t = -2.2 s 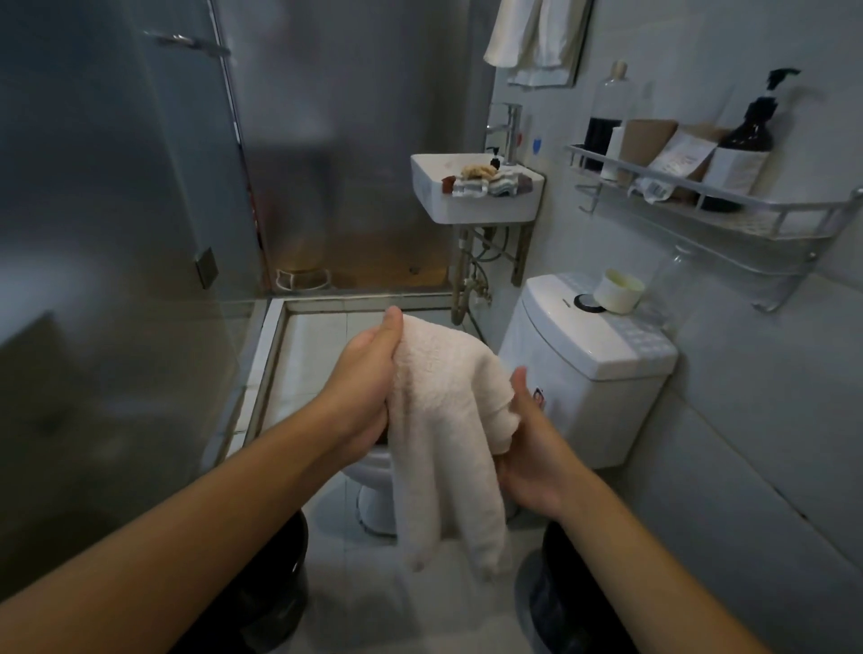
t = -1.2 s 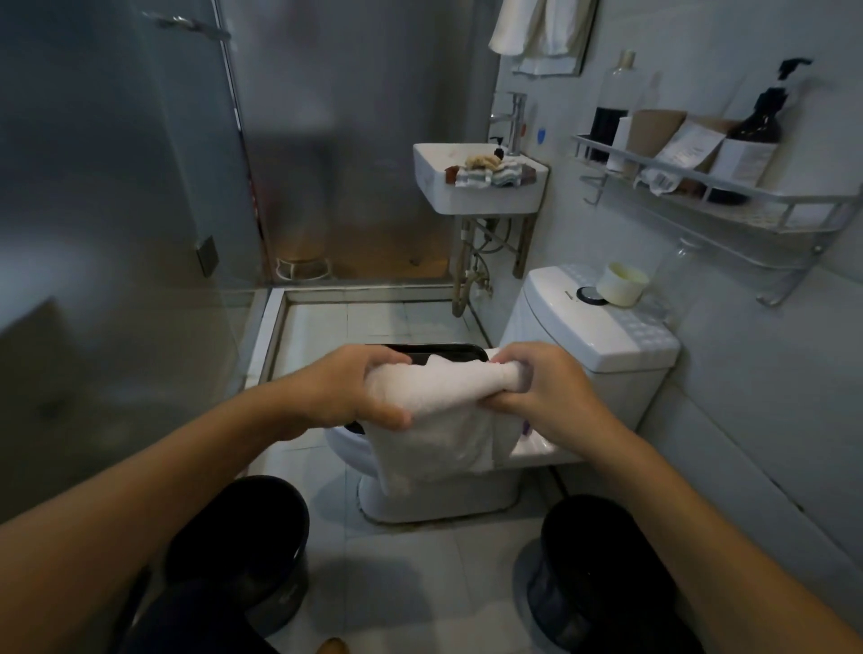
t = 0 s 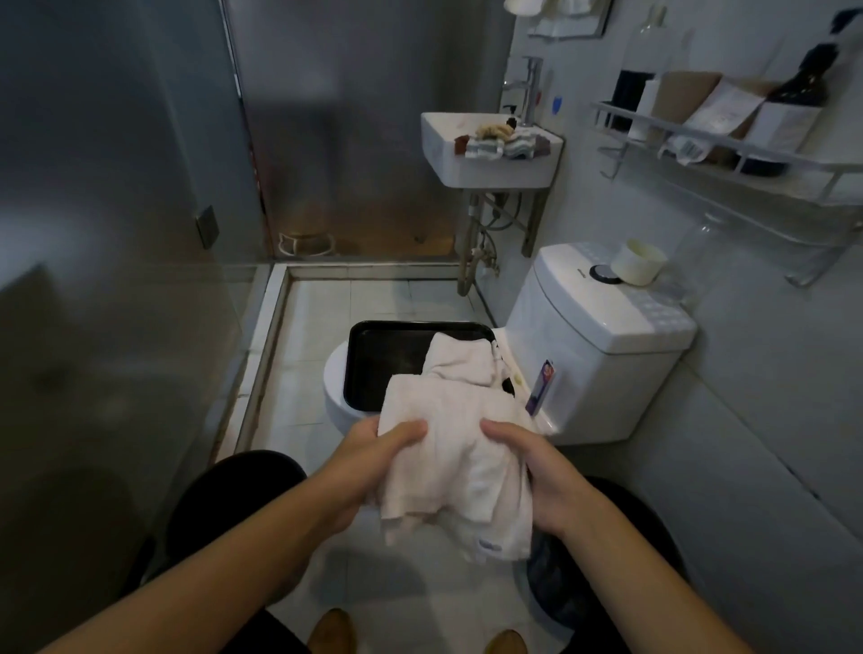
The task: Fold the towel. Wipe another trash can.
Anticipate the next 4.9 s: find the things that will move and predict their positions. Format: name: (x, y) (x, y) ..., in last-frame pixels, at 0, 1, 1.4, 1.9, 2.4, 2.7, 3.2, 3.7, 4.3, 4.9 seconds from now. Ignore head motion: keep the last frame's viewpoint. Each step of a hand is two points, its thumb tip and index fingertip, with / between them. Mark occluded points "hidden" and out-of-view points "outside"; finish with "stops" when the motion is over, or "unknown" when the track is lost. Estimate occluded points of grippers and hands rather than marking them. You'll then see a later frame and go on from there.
white towel: (454, 461) (563, 564) (597, 637) (596, 635) (612, 587) (586, 580) (476, 555) (422, 534) (431, 549) (436, 547)
black trash can with white smears: (604, 550) (604, 550) (604, 550) (657, 489) (570, 487) (509, 517) (438, 513) (418, 492) (402, 489) (396, 484)
left hand: (422, 416)/(414, 409) (522, 504)/(522, 488) (570, 551)/(577, 532) (558, 566)/(565, 567) (520, 551)/(510, 550) (452, 543)/(449, 553) (392, 543)/(394, 553) (394, 534)/(394, 548) (388, 531)/(390, 546) (384, 516)/(391, 537)
right hand: (480, 426)/(460, 425) (558, 541)/(580, 539) (580, 597)/(602, 594) (590, 594)/(615, 595) (622, 557)/(633, 552) (568, 547)/(597, 550) (479, 534)/(497, 526) (409, 554)/(413, 523) (418, 530)/(431, 513) (430, 523)/(446, 514)

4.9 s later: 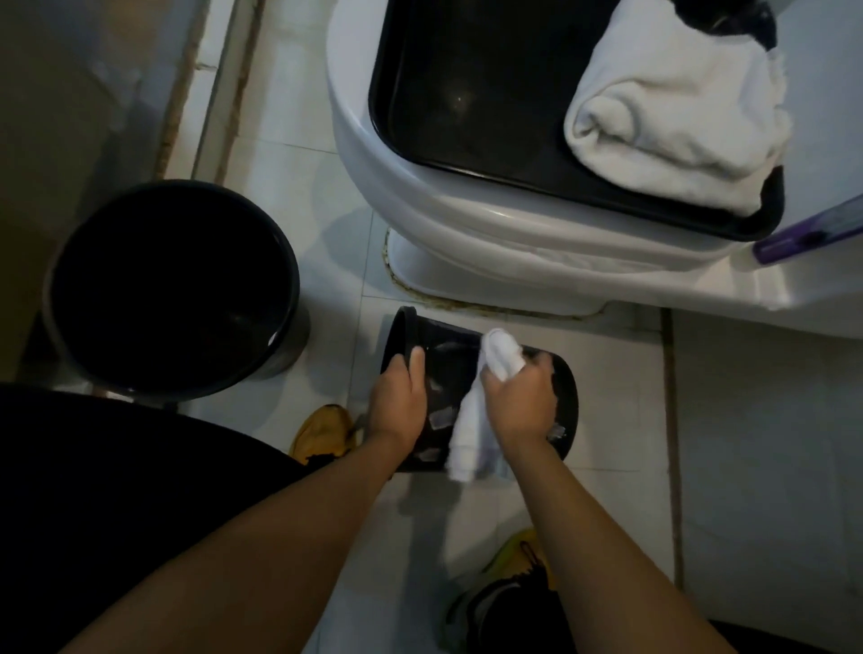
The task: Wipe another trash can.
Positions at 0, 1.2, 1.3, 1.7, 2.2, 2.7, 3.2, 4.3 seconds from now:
white towel: (483, 405) (508, 420) (553, 430) (534, 434) (550, 443) (515, 456) (445, 428) (474, 444)
black trash can with white smears: (472, 398) (478, 400) (481, 400) (483, 401) (486, 404) (485, 441) stops
left hand: (414, 349)/(418, 374) (402, 346)/(418, 378) (404, 343)/(418, 374) (413, 339)/(419, 369) (411, 343)/(418, 374) (415, 372)/(424, 391) (405, 372)/(418, 393) (404, 367)/(414, 400)
right hand: (481, 372)/(508, 361) (512, 384)/(542, 379) (560, 394)/(593, 399) (544, 395)/(568, 396) (563, 403)/(590, 411) (510, 432)/(531, 422) (444, 395)/(468, 380) (475, 410)/(505, 402)

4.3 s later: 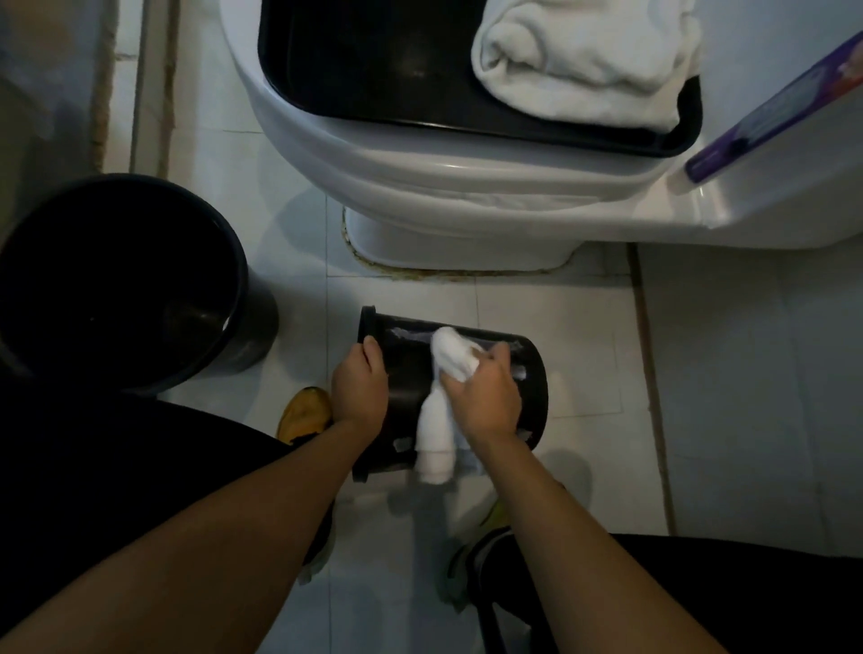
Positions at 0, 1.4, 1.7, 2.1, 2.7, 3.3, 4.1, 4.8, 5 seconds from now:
white towel: (445, 402) (416, 412) (412, 427) (466, 440) (469, 439) (449, 432) (411, 466) (400, 443) (411, 436)
black trash can with white smears: (450, 398) (450, 401) (453, 406) (449, 420) (449, 418) (446, 425) (452, 440) (450, 428) (449, 430)
left hand: (366, 336)/(381, 367) (372, 344)/(391, 364) (380, 348)/(399, 364) (374, 367)/(391, 382) (373, 361)/(390, 376) (376, 375)/(388, 398) (374, 372)/(391, 402) (361, 370)/(378, 387) (364, 370)/(381, 391)
right hand: (441, 369)/(471, 358) (401, 380)/(426, 372) (385, 395)/(425, 379) (506, 394)/(531, 413) (488, 466)/(496, 387) (449, 470)/(448, 401) (393, 424)/(411, 394) (398, 391)/(410, 383) (399, 388)/(412, 382)

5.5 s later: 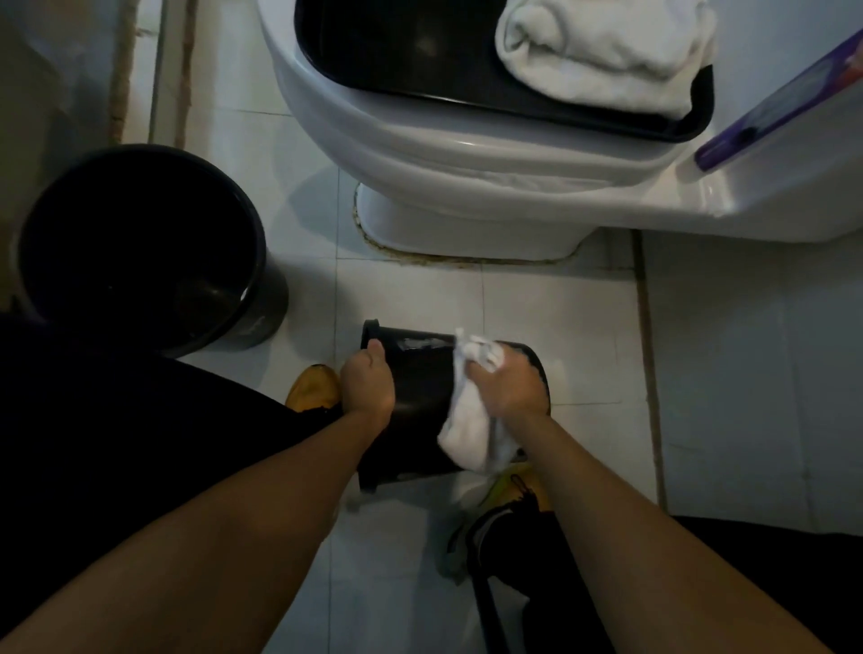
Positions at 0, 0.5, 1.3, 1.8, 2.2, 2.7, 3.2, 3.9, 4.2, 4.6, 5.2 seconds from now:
white towel: (475, 405) (484, 405) (489, 426) (504, 433) (525, 434) (477, 412) (438, 395) (431, 407) (425, 402) (502, 408) (499, 408)
black trash can with white smears: (449, 405) (448, 406) (454, 408) (454, 412) (452, 422) (453, 391) stops
right hand: (467, 359)/(484, 356) (489, 360)/(508, 360) (493, 388)/(506, 382) (509, 396)/(523, 392) (533, 386)/(548, 389) (478, 378)/(495, 367) (445, 357)/(464, 352) (423, 374)/(438, 358) (428, 372)/(445, 355) (502, 372)/(518, 367) (497, 379)/(511, 367)

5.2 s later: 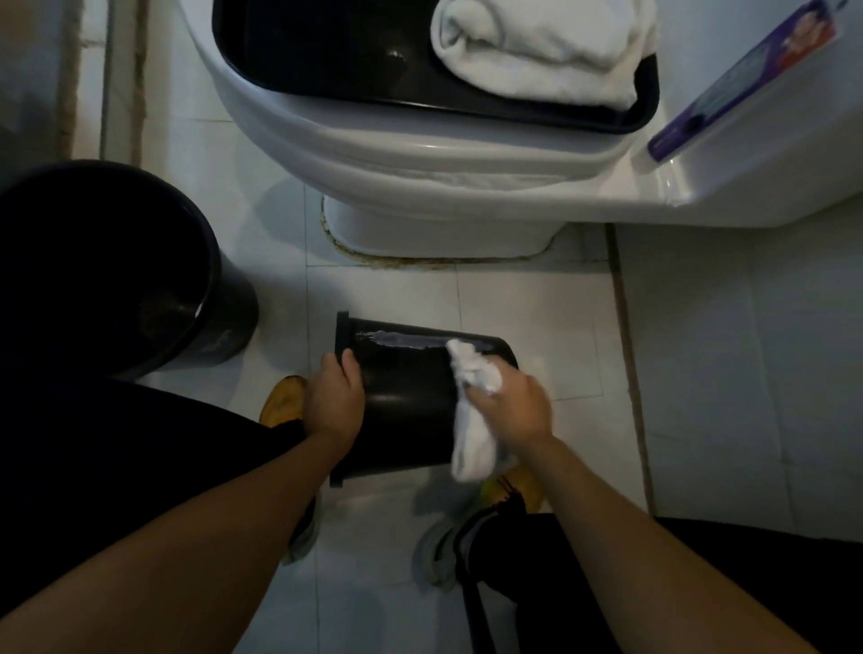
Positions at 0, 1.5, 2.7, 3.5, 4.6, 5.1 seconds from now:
white towel: (473, 411) (429, 423) (451, 417) (415, 411) (409, 412) (423, 398)
left hand: (345, 347)/(350, 371) (347, 356)/(354, 371) (366, 350)/(370, 354) (358, 340)/(376, 370) (360, 341)/(389, 362) (354, 335)/(371, 357)
right hand: (469, 382)/(484, 368) (430, 420)/(410, 356) (406, 429)/(450, 391) (391, 429)/(395, 392) (399, 399)/(390, 378) (420, 369)/(425, 350)

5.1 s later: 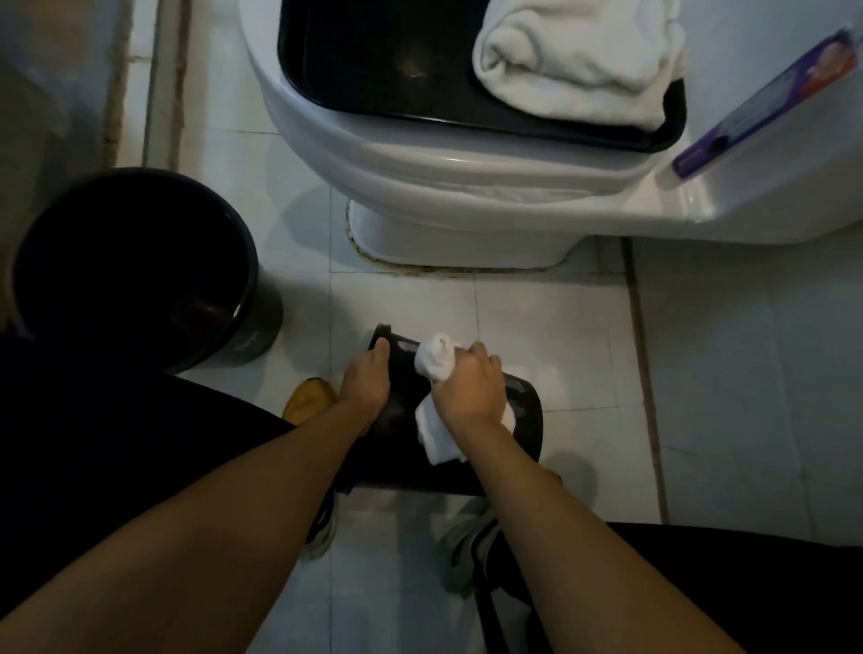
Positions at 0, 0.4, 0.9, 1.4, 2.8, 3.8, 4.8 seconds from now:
white towel: (445, 402) (476, 430) (448, 438) (482, 439) (527, 437) (434, 419) (427, 423)
left hand: (379, 338)/(395, 361) (389, 352)/(389, 379) (383, 349)/(385, 381) (384, 346)/(389, 377) (389, 354)/(392, 369) (372, 356)/(388, 382) (370, 343)/(393, 365)
right hand: (444, 373)/(447, 355) (474, 409)/(481, 389) (449, 420)/(460, 398) (499, 418)/(514, 410) (529, 409)/(547, 409) (419, 413)/(423, 378) (413, 417)/(404, 399)

